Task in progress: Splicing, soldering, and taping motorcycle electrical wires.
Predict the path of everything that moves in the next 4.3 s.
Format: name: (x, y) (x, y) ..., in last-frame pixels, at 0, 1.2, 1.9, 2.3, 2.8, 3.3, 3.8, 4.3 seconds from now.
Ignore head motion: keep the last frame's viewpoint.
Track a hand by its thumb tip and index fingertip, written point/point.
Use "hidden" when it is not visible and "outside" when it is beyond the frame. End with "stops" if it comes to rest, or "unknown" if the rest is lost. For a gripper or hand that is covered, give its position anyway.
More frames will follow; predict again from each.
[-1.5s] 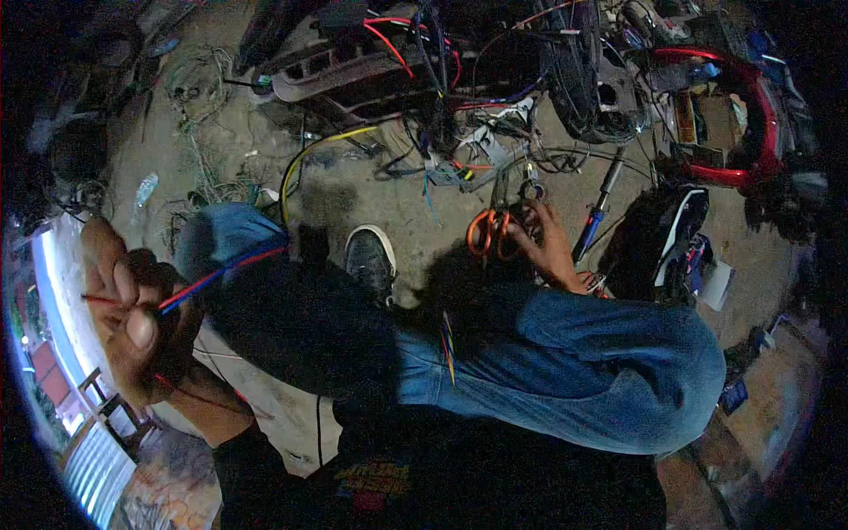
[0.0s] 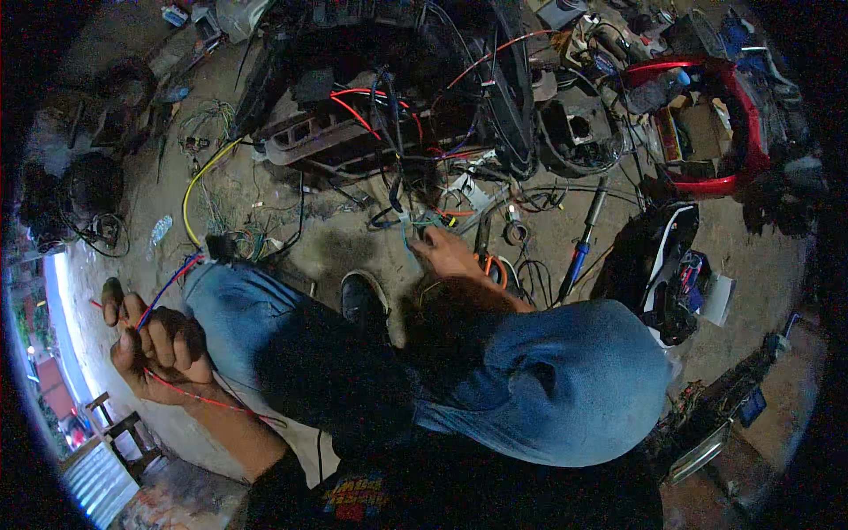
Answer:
red, blue and yellow wire harness: (156, 298) (163, 297) (233, 329) (248, 341) (233, 337) (251, 321) (253, 320) (263, 323)
left hand: (124, 337)/(113, 319) (131, 324)/(118, 308) (171, 318)/(153, 284) (220, 368)/(197, 339) (200, 368)/(186, 333) (231, 367)/(221, 346) (237, 363)/(234, 353) (236, 363)/(232, 348)
right hand: (427, 256)/(414, 242) (449, 246)/(448, 236) (493, 319)/(487, 318) (486, 311)/(484, 303) (582, 214)/(579, 208) (588, 174)/(603, 159) (568, 166)/(584, 144) (608, 169)/(624, 158)

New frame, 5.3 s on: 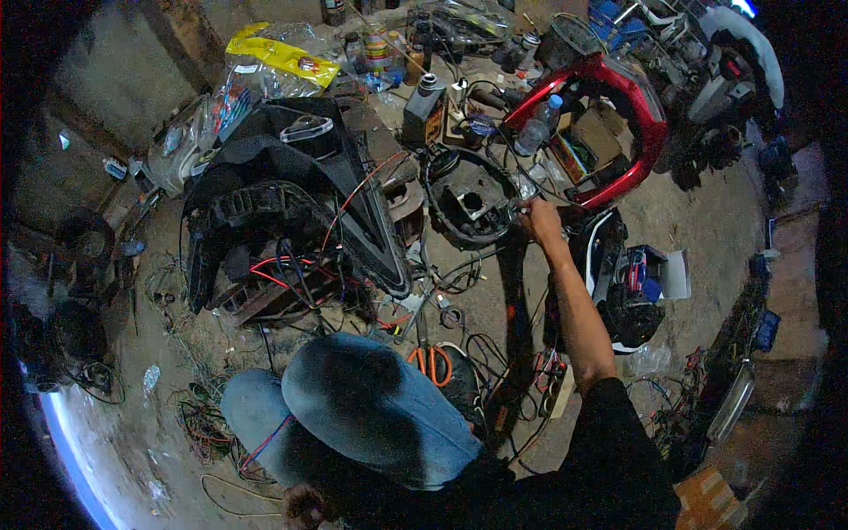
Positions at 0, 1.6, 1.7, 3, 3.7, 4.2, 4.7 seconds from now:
red, blue and yellow wire harness: (258, 450) (268, 456) (262, 461) (347, 452) (352, 444) (355, 441) (357, 438)
black heat-shrink tubing: (519, 208) hidden hidden (390, 480) (401, 470) (403, 469) (409, 466)
left hand: (308, 491)/(314, 482) (359, 495)/(346, 472) (347, 502)/(330, 482) (362, 483)/(377, 479) (372, 473)/(382, 458) (377, 472)/(385, 458) (378, 468)/(392, 455)
right hand: (523, 216)/(523, 205) (474, 333)/(481, 318) (462, 353)/(469, 336) (397, 482)/(395, 474) (402, 474)/(404, 466) (405, 474)/(409, 467) (411, 473)/(418, 465)

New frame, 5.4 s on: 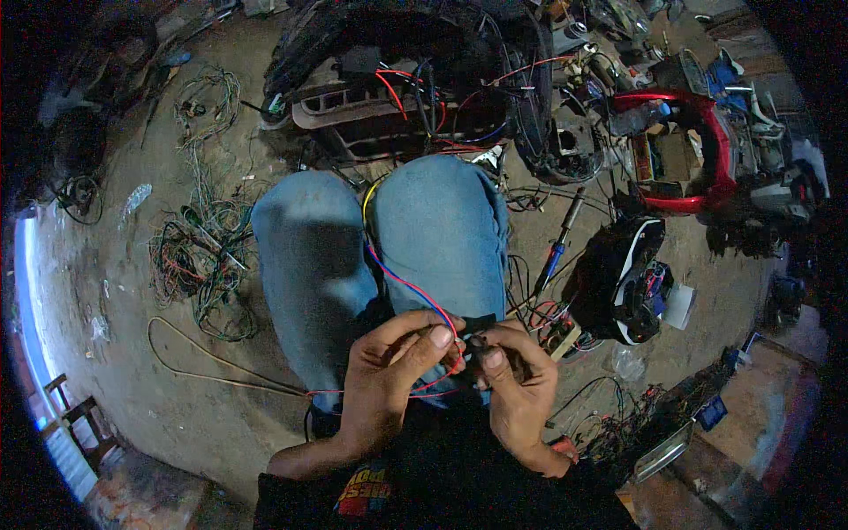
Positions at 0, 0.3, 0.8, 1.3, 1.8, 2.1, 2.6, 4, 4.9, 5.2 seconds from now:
red, blue and yellow wire harness: (423, 294) (404, 294) (420, 416) (346, 280) (368, 215) stops
orange-handled scissors: (513, 278) (513, 278) (513, 278) (513, 278) (513, 278) (480, 250) hidden (516, 341) stops
black heat-shrink tubing: (477, 344) (481, 342) (522, 362) (489, 337) (447, 303) (418, 279) (481, 230) (480, 250) (474, 257) (470, 266)
left hand: (438, 331)/(454, 324) (399, 329)/(435, 335) (275, 342)/(311, 323) (380, 380)/(397, 356) (351, 310)/(354, 294) (397, 285)/(389, 272) (467, 244)/(464, 227) (461, 264)/(452, 240) (461, 272)/(452, 263) (478, 276)/(466, 240)
right hand: (485, 353)/(478, 338) (486, 349)/(479, 341) (528, 369)/(511, 361) (432, 403)/(443, 366) (505, 299)/(497, 291) (470, 277)/(479, 270) (448, 260)/(460, 248) (462, 368)/(495, 296) (472, 361)/(498, 292) (475, 368)/(495, 305)

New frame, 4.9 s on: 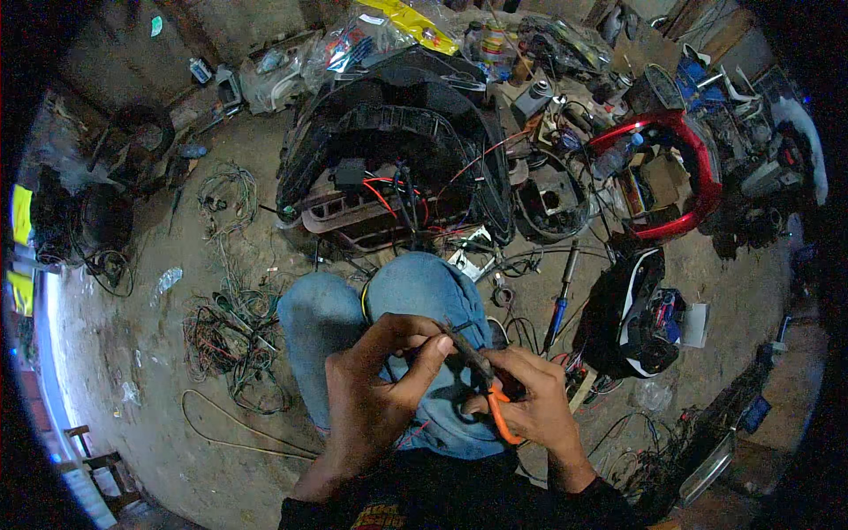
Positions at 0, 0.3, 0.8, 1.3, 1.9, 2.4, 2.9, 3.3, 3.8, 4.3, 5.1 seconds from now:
orange-handled scissors: (492, 388) (493, 392) (499, 421) (491, 420) (494, 418) (529, 424) (483, 324) (512, 309) stops
black heat-shrink tubing: (447, 330) (440, 338) hidden hidden hidden hidden hidden (466, 347) (463, 331) hidden hidden
left hand: (437, 343)/(430, 337) (445, 345)/(435, 319) (442, 398)/(458, 367) (418, 393)/(414, 372) (420, 382)/(415, 360) (414, 368)/(412, 337) (432, 322)/(428, 303) (456, 353)/(446, 339) (451, 333)/(441, 330) (319, 359)/(314, 352) (394, 406)/(371, 379)
right hand: (464, 413)/(479, 355) (467, 419)/(479, 365) (480, 458)/(472, 404) (472, 457)/(455, 421) (474, 455)/(449, 412) (490, 433)/(487, 398) (486, 333)/(490, 318) (477, 367)/(482, 344) (484, 332)/(473, 318) (521, 147)/(525, 147) (410, 421)/(393, 388)

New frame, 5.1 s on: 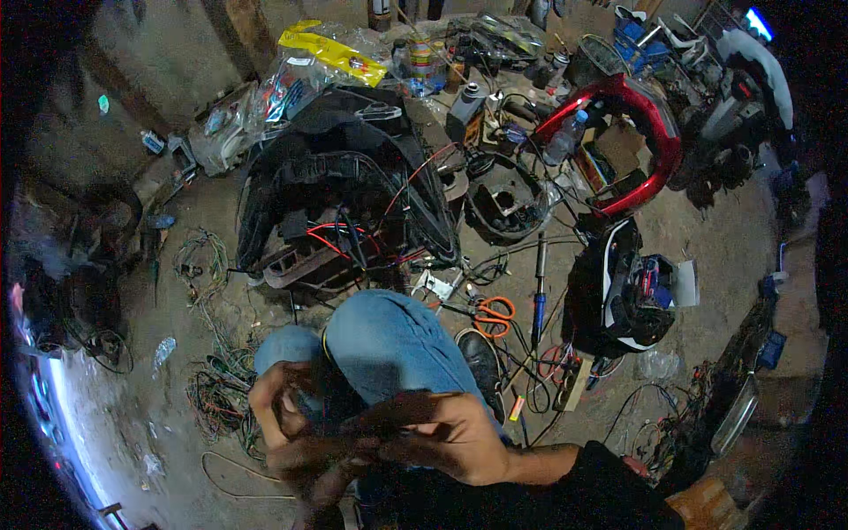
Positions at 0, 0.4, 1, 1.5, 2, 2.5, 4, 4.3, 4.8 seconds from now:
red, blue and yellow wire harness: (326, 347) (326, 395) (320, 424) (252, 383) (252, 374) (263, 394) (276, 384) stops
black heat-shrink tubing: hidden hidden hidden hidden hidden hidden (404, 383) (406, 384) (387, 409)
left hand: (362, 442)/(338, 420) (320, 459)/(288, 427) outside/(337, 519) (223, 447)/(240, 416) (220, 416)/(232, 401) (355, 443)/(375, 420) (370, 417)/(376, 397) (378, 418)/(381, 397) (396, 423)/(393, 411)
right hand: (383, 453)/(362, 425) (403, 419)/(394, 408) outside/(408, 521) outside (557, 360)/(557, 370) (423, 452)/(398, 447) (414, 389)/(409, 372) (415, 391)/(408, 373) (421, 415)/(392, 404)

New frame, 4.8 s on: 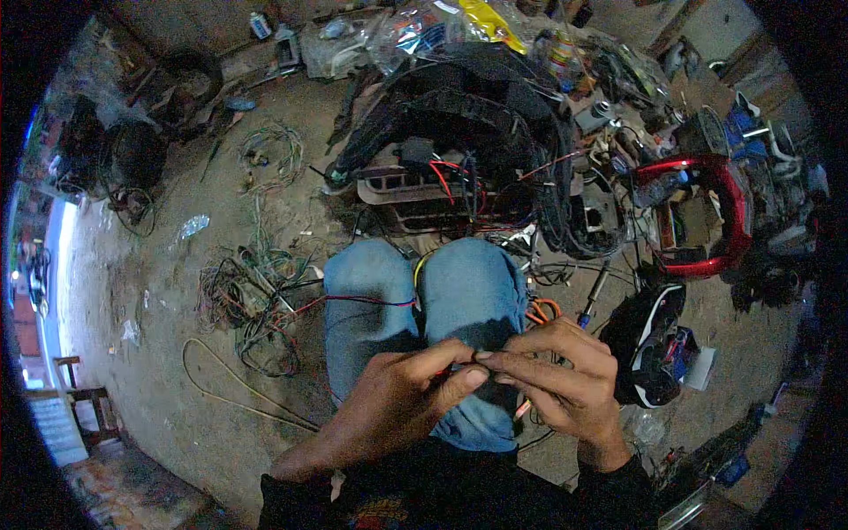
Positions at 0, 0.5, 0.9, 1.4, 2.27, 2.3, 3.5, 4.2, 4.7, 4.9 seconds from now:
red, blue and yellow wire harness: (338, 298) (322, 281) (309, 254) (308, 277) (336, 346) (336, 347) (341, 330) (348, 326) stops
black heat-shrink tubing: (473, 362) hidden hidden hidden hidden hidden (331, 336) (341, 331) stops
left hand: (475, 379)/(468, 366) (390, 417)/(385, 406) (300, 399)/(273, 375) (312, 411)/(288, 371) (287, 401)/(311, 408) (290, 393)/(312, 403) (337, 345)/(325, 330) (344, 338)/(328, 330) (351, 332)/(339, 331) (350, 329)/(341, 327)
right hand: (505, 378)/(492, 357) (612, 341)/(620, 332) (591, 401)/(595, 383) (449, 479)/(431, 458) (399, 487)/(390, 470) (393, 491)/(382, 474) (361, 329)/(351, 316) (364, 326)/(355, 314) (366, 323)/(361, 314) (368, 325)/(363, 313)

